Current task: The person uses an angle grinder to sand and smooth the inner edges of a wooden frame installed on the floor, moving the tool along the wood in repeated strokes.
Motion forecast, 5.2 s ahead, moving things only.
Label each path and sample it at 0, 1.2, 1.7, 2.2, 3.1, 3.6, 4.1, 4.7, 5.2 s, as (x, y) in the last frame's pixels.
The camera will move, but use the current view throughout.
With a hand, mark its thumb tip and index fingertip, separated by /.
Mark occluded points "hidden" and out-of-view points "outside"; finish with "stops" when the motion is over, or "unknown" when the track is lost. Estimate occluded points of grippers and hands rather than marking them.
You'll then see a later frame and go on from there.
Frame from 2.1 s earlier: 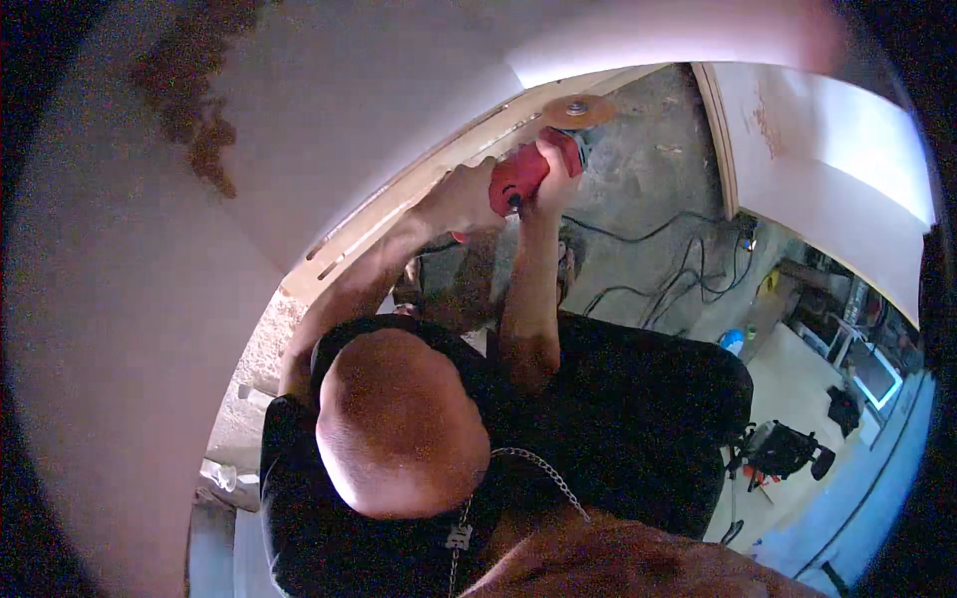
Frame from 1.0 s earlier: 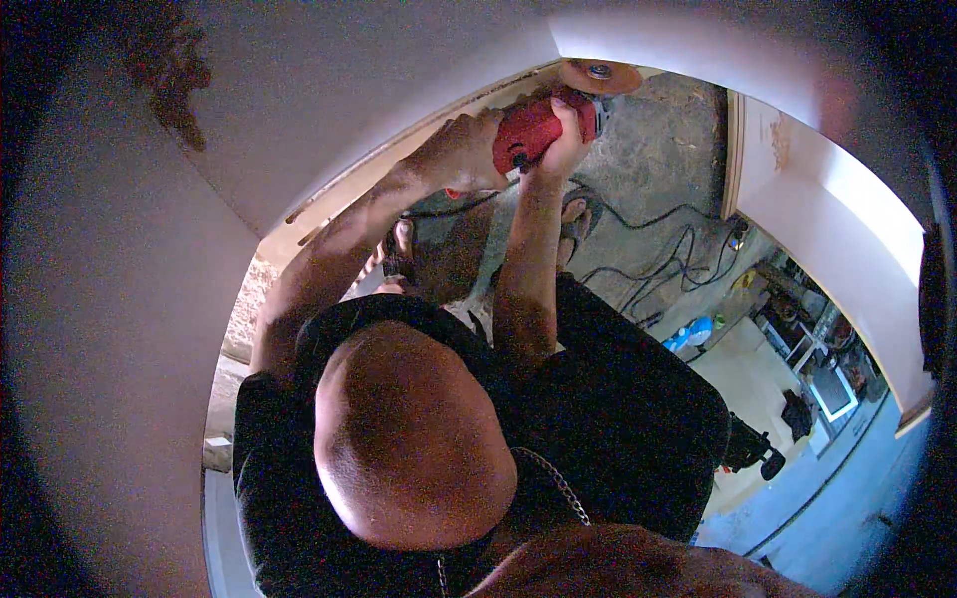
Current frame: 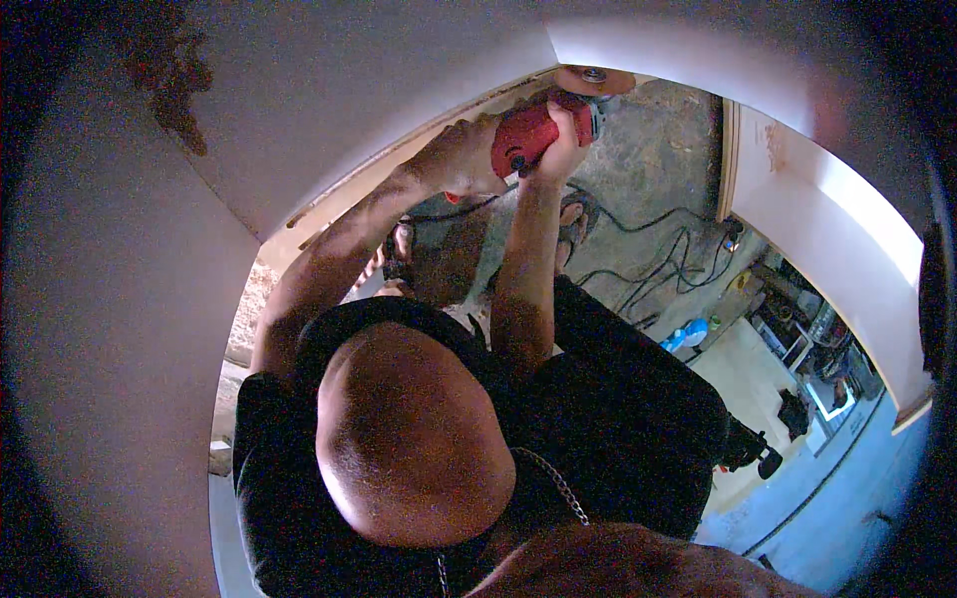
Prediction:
left hand: (499, 189)/(499, 134) (496, 187)/(492, 132) (500, 193)/(496, 140) (496, 190)/(495, 143) (496, 190)/(504, 127) (499, 190)/(498, 144) (498, 191)/(499, 144) (499, 193)/(494, 153) (500, 184)/(511, 140)

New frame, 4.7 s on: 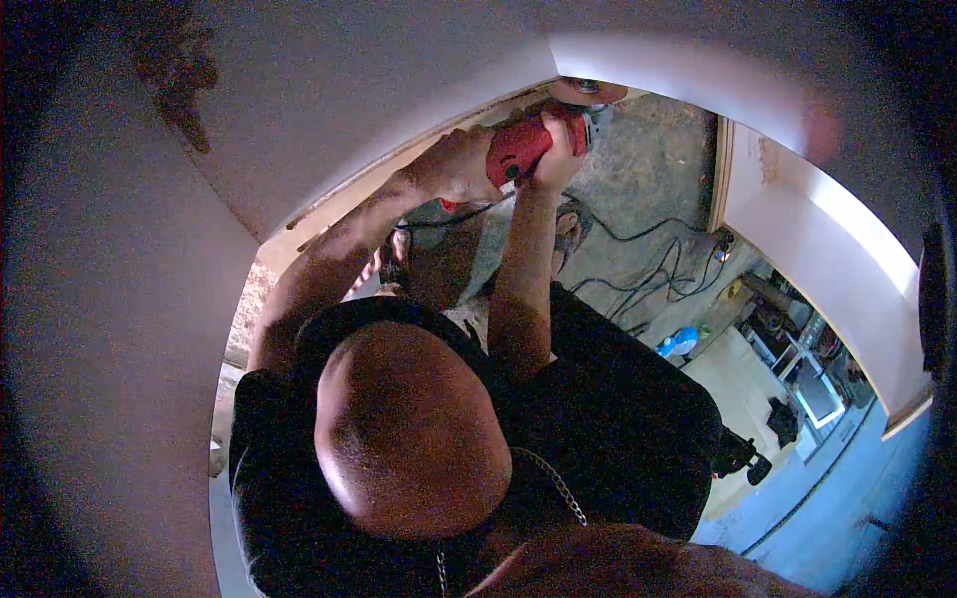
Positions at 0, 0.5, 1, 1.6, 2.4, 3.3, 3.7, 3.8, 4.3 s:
red angle grinder: (528, 144) (537, 143) (527, 141) (528, 147) (518, 150) (512, 164) (544, 155) (538, 140) (540, 136)
left hand: (498, 201)/(494, 161) (499, 192)/(511, 149) (489, 193)/(497, 149) (492, 198)/(498, 156) (483, 208)/(486, 149) (477, 218)/(476, 164) (514, 201)/(513, 150) (513, 192)/(510, 142) (510, 185)/(517, 133)
right hand: (551, 115)/(565, 104) (551, 120)/(559, 107) (548, 117)/(553, 109) (547, 120)/(560, 109) (539, 122)/(552, 107) (533, 134)/(543, 120) (572, 126)/(582, 116) (570, 116)/(580, 106) (558, 111)/(578, 104)

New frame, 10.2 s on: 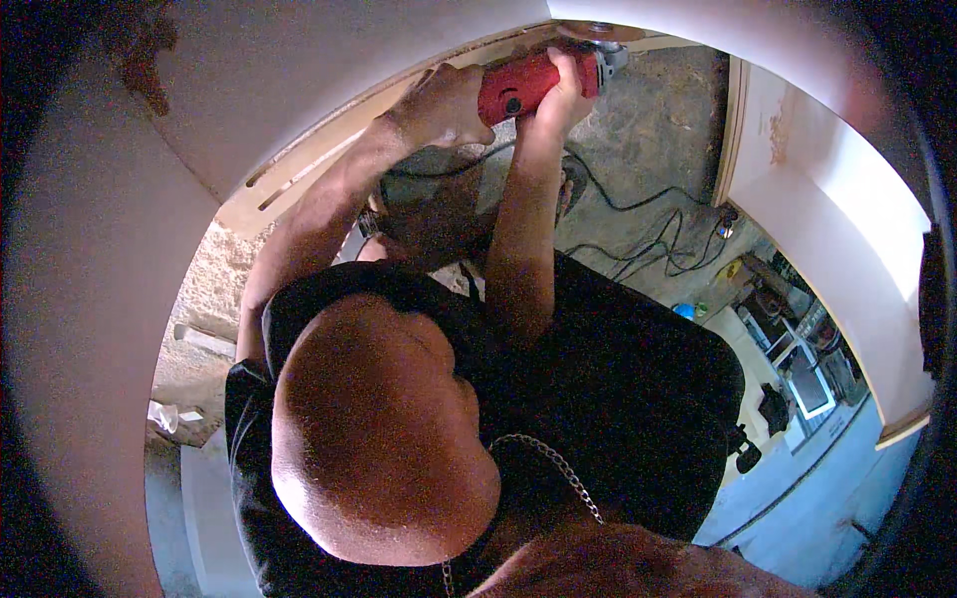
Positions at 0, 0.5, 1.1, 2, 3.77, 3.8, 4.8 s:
red angle grinder: (529, 81) (533, 81) (533, 77) (542, 82) (542, 75) stops
right hand: (554, 51)/(573, 43) (560, 50)/(578, 40) (562, 47)/(573, 40) (566, 50)/(583, 44) (573, 44)/(578, 45) stops

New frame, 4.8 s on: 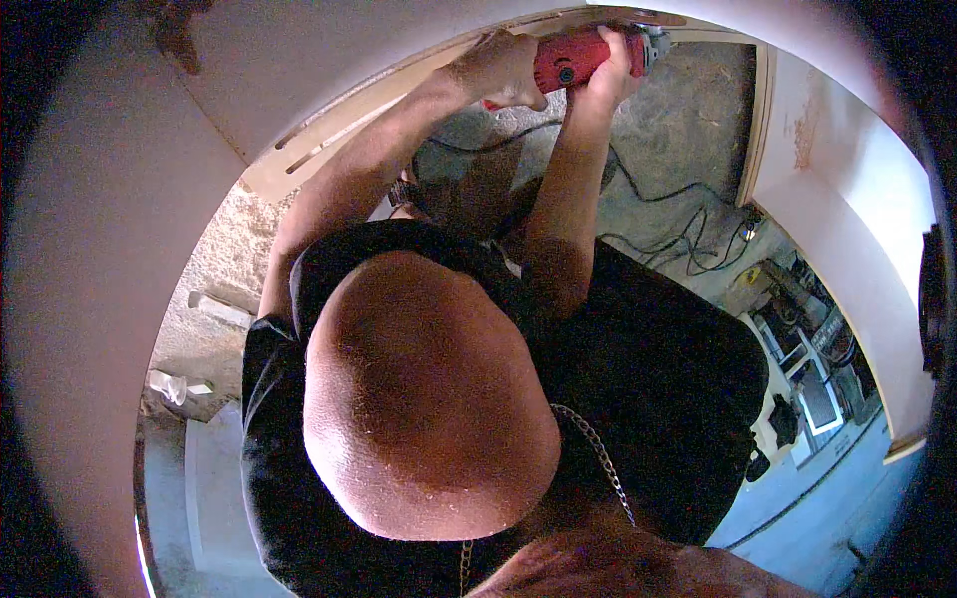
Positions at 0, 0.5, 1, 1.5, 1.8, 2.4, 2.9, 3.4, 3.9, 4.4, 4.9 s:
red angle grinder: (580, 55) (583, 56) (583, 56) (582, 55) (581, 54) (600, 67) (580, 61) (567, 63) (573, 60) stops
left hand: (536, 106)/(523, 73) (536, 102)/(522, 71) (539, 102)/(532, 73) (547, 102)/(536, 68) (540, 102)/(529, 71) (563, 113)/(561, 73) (534, 102)/(529, 59) (530, 104)/(534, 59) (527, 106)/(528, 61) (526, 106)/(525, 66) (532, 110)/(529, 71)
right hand: (610, 29)/(612, 29) (612, 27)/(615, 25) (615, 26)/(619, 28) (610, 28)/(625, 25) (608, 25)/(626, 25) (635, 50)/(656, 66) (609, 36)/(623, 36) (605, 33)/(620, 32) (608, 33)/(615, 29) stops

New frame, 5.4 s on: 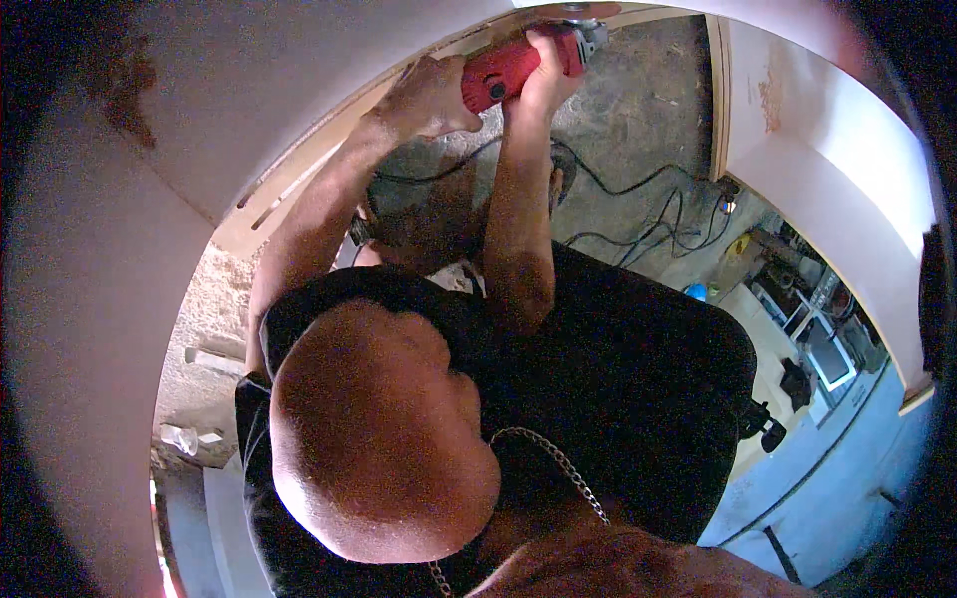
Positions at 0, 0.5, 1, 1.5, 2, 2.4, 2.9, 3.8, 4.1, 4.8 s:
red angle grinder: (510, 69) (513, 69) (511, 66) (513, 68) (514, 64) (515, 63) (509, 64) (497, 68) (496, 71) (492, 78)
left hand: (470, 120)/(464, 88) (477, 128)/(470, 99) (478, 121)/(477, 88) (475, 125)/(468, 96) (477, 117)/(476, 85) (479, 116)/(477, 85) (476, 123)/(468, 89) (464, 128)/(454, 98) (459, 129)/(454, 95) (455, 140)/(452, 102)
right hand: (535, 33)/(555, 27) (537, 31)/(546, 27) (537, 32)/(548, 26) (532, 32)/(556, 23) (536, 30)/(561, 26) (538, 30)/(556, 23) (535, 29)/(557, 21) (524, 35)/(549, 29) (521, 35)/(550, 33) (508, 41)/(546, 42)

